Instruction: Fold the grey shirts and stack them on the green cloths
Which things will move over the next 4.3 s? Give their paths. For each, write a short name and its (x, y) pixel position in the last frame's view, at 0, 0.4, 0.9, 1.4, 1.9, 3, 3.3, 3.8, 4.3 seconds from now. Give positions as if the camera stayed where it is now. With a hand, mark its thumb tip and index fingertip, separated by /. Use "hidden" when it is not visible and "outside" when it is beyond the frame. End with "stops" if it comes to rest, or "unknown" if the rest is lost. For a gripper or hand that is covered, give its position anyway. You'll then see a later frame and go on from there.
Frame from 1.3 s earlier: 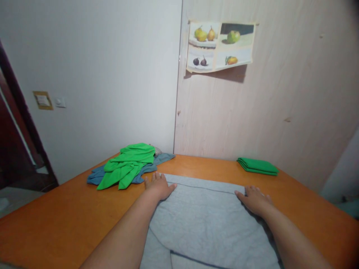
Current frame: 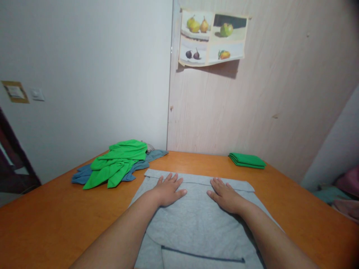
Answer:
grey shirt: (199, 218) (199, 218) (200, 218) (197, 219) (196, 218) (198, 217) (201, 222) (207, 240) (207, 242)
right hand: (208, 192)/(211, 182) (210, 191)/(214, 182) (211, 192)/(214, 182) (219, 182)/(217, 183) (236, 186)/(231, 184) (242, 183)/(240, 182) (254, 190)/(252, 189) (284, 225)/(281, 220) (304, 268)/(294, 248)

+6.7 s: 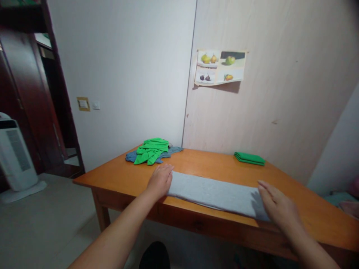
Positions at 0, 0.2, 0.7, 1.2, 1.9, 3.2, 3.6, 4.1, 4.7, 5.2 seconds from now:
grey shirt: (213, 194) (210, 193) (211, 194) (207, 186) (207, 185) (205, 188) (205, 186) (207, 185) stops
left hand: (171, 174)/(174, 168) (189, 177)/(189, 172) (209, 192)/(206, 181) (207, 183)/(204, 175) (211, 184)/(206, 174) unknown
right hand: (261, 190)/(257, 183) (233, 182)/(233, 176) (209, 191)/(212, 183) (207, 182)/(209, 176) (217, 182)/(220, 177) (241, 185)/(247, 182) (236, 184)/(242, 180) (215, 178)/(218, 173) (207, 183)/(209, 177) (208, 185)/(210, 178)

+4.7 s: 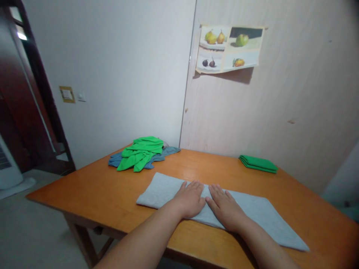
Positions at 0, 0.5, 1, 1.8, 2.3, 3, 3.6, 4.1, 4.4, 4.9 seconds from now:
grey shirt: (210, 205) (207, 205) (205, 204) (211, 206) (209, 206) (204, 202) (206, 202) (204, 202) (205, 202) (208, 203)
left hand: (206, 199)/(204, 186) (191, 192)/(182, 180) (184, 193)/(177, 180) (182, 190)/(173, 178) (188, 198)/(181, 184) (186, 197)/(180, 183) (184, 198)/(179, 183) unknown
right hand: (207, 199)/(209, 189) (208, 202)/(210, 190) (208, 203)/(210, 190) (207, 200)/(210, 189) (206, 200)/(210, 188) (221, 197)/(229, 190) (233, 199)/(241, 192) (241, 199)/(251, 193) (247, 202)/(256, 195) (223, 196)/(229, 188)

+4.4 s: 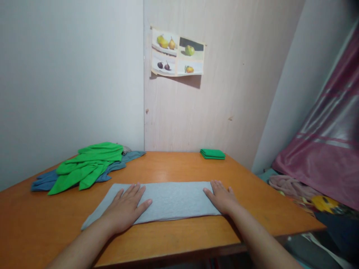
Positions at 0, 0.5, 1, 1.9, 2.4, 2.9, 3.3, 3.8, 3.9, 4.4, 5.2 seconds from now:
grey shirt: (171, 201) (174, 201) (175, 202) (175, 202) (175, 202) (175, 202) (177, 202) (182, 202) (184, 202) (191, 202) (194, 200)
left hand: (149, 203)/(144, 189) (152, 202)/(146, 189) (151, 202)/(147, 190) (117, 192)/(115, 195) unknown
right hand: (206, 189)/(213, 182) (186, 191)/(192, 181) (172, 201)/(178, 187) stops

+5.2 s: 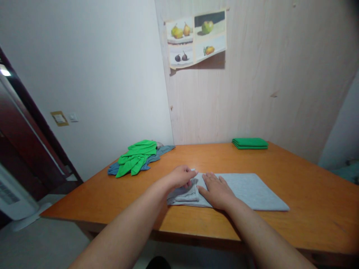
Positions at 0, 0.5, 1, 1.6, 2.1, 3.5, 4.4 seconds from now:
grey shirt: (223, 191) (223, 190) (224, 191) (223, 192) (221, 192) (216, 190) (216, 192)
left hand: (197, 172)/(193, 181) (190, 179)/(192, 173) (197, 185)/(194, 174) (202, 187)/(196, 176) (194, 176)/(196, 174) (199, 191)/(197, 177) unknown
right hand: (198, 187)/(203, 176) (200, 186)/(204, 176) (203, 185)/(204, 176) (203, 186)/(204, 177) (201, 183)/(202, 177) (201, 188)/(206, 178) (221, 184)/(228, 175)

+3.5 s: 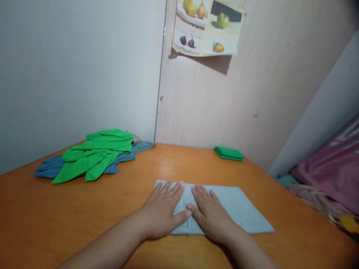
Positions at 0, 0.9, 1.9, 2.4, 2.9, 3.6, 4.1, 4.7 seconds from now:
grey shirt: (208, 209) (203, 208) (201, 207) (201, 206) (205, 207) (201, 208) (192, 208) (190, 208)
right hand: (189, 206)/(193, 190) (211, 201)/(215, 188) (236, 193)/(238, 188) (244, 205)/(252, 208) (244, 205)/(246, 207) (229, 199)/(221, 190) (203, 205)/(196, 196) (196, 195)/(195, 197)

